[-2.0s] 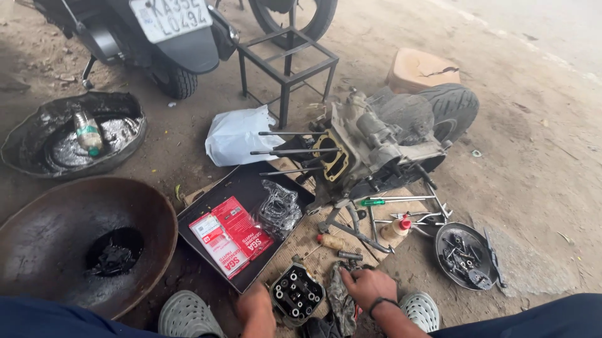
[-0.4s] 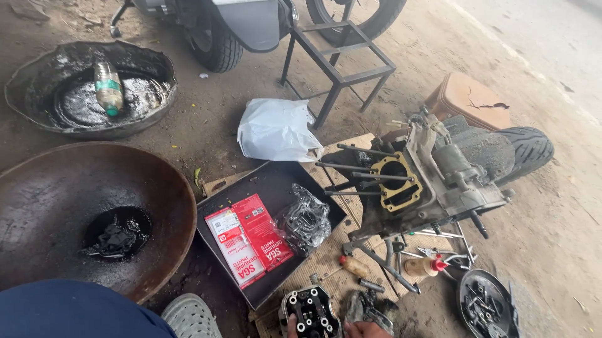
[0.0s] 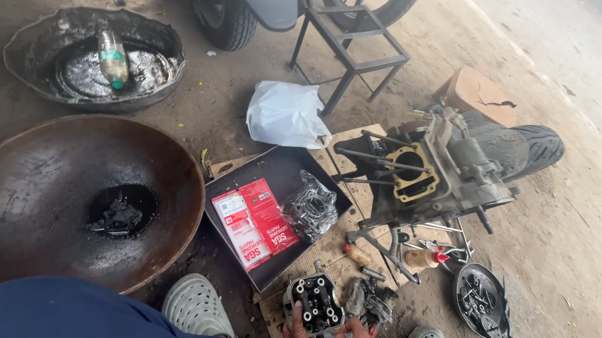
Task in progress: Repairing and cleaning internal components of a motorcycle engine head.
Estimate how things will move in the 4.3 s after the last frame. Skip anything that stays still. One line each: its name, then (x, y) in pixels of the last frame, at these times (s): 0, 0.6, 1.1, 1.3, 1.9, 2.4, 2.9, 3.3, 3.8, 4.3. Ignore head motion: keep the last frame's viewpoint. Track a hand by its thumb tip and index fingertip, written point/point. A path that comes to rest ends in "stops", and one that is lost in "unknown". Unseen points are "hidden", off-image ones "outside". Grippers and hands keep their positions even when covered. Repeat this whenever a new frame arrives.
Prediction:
engine cylinder head: (314, 303) (325, 310) (321, 312) (321, 312) (314, 309) stops
left hand: (297, 304)/(296, 297) (308, 309)/(304, 313) (305, 313)/(301, 316) (305, 313)/(300, 315) (300, 311)/(295, 315) (302, 313)/(298, 316) (316, 323)/(297, 312) (320, 322)/(306, 309) (305, 306)/(299, 313) (301, 306)/(297, 311)

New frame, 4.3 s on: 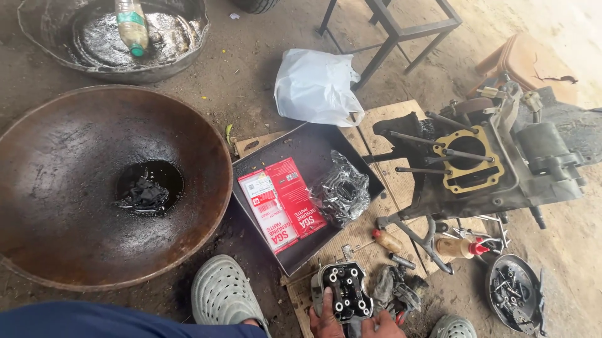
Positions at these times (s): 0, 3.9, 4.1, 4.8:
engine cylinder head: (341, 291) hidden (323, 275) (323, 275)
long green-handled screwdriver: hidden (485, 224) (537, 248) outside
dirty grey rag: (395, 288) hidden (403, 271) outside
right hand: (370, 319)/(377, 324) (480, 220)/(477, 217) (516, 256)/(527, 255) outside

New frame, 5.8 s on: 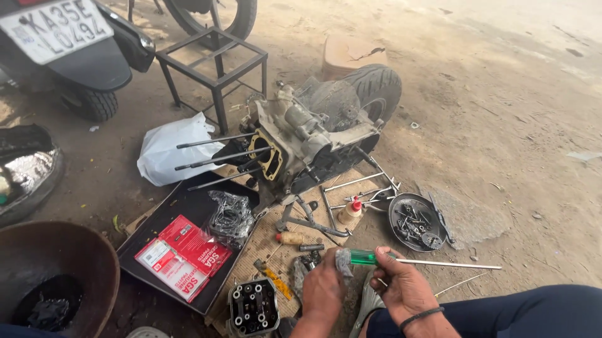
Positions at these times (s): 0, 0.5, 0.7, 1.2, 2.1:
engine cylinder head: (254, 306) (254, 306) (256, 310) (265, 312) (275, 303)
long green-handled screwdriver: (414, 261) (377, 236) (354, 239) (391, 241) (402, 232)
dirty grey rag: (340, 263) (312, 280) stops
left hand: (338, 262)/(339, 248) (254, 273)/(246, 265) (226, 315)/(224, 315) (250, 311)/(252, 308) (267, 300)/(255, 291)
right hand: (382, 251)/(381, 252) (356, 245)/(353, 238) (332, 250)/(332, 245) (359, 256)/(360, 251) (381, 243)/(391, 235)

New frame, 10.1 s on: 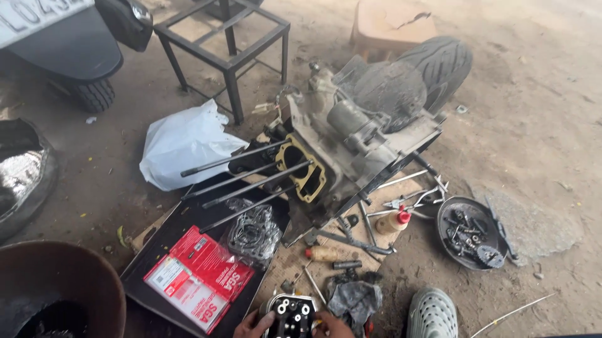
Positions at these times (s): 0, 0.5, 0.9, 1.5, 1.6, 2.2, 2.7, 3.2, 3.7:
engine cylinder head: (290, 317) (285, 326) (283, 323) (277, 327) (279, 324) (289, 326) stops
left hand: (270, 315)/(270, 306) (269, 314)/(257, 312) (265, 318)/(262, 318) (261, 319)/(256, 320) (260, 318)/(256, 319) (259, 273)/(251, 275) (166, 293)/(155, 266) (181, 282)/(168, 250) (185, 287)/(176, 259)
right hand: (316, 327)/(315, 315) outside/(291, 326) outside/(279, 330) outside/(278, 326) outside/(290, 324) (309, 331)/(308, 318) (307, 315)/(309, 333) (306, 319)/(304, 320) (307, 317)/(307, 319)

